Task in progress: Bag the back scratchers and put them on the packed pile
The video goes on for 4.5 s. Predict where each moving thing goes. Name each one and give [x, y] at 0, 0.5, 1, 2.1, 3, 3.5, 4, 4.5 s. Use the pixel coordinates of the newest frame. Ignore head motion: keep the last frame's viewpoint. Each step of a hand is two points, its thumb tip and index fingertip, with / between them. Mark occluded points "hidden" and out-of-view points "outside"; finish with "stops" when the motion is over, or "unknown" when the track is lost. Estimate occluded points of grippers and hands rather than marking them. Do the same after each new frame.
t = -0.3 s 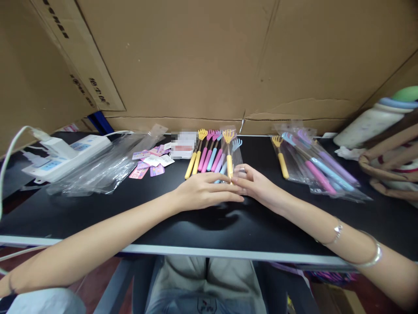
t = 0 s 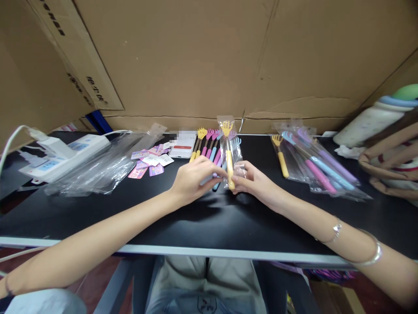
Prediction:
yellow back scratcher in clear bag: [229, 149] [222, 135] [218, 138] [219, 139] [223, 143] [229, 138] [315, 113] [318, 144]
left hand: [223, 177]/[225, 178] [226, 184]/[219, 183] [222, 184]/[218, 184] [224, 184]/[219, 185] [223, 183]/[221, 183] [219, 180]/[225, 175] [216, 180]/[225, 182] [216, 179]/[224, 184]
right hand: [230, 177]/[236, 170] [229, 181]/[234, 172] [228, 181]/[231, 173] [228, 183]/[228, 174] [228, 182]/[231, 169] [237, 174]/[236, 158] [330, 150]/[318, 129] [341, 160]/[335, 151]

